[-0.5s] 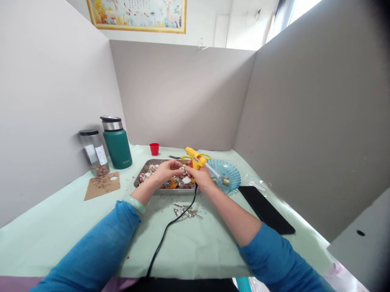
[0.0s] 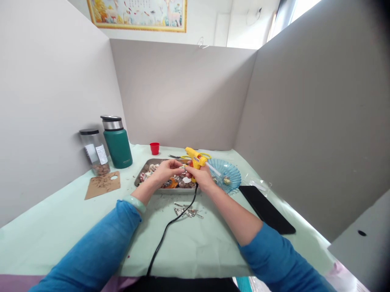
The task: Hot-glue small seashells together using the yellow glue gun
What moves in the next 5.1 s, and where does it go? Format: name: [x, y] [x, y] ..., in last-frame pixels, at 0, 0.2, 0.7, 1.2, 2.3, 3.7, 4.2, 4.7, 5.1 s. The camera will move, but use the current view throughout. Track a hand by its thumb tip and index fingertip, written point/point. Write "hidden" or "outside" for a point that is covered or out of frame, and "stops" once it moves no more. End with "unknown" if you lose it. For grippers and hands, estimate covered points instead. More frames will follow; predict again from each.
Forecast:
left hand: [186, 170]/[182, 168] [186, 170]/[183, 168] [186, 172]/[182, 168] [183, 165]/[179, 162] [183, 165]/[179, 165] [179, 166]/[181, 166] [179, 167]/[182, 167] [179, 167]/[182, 167] [178, 164]/[179, 164]

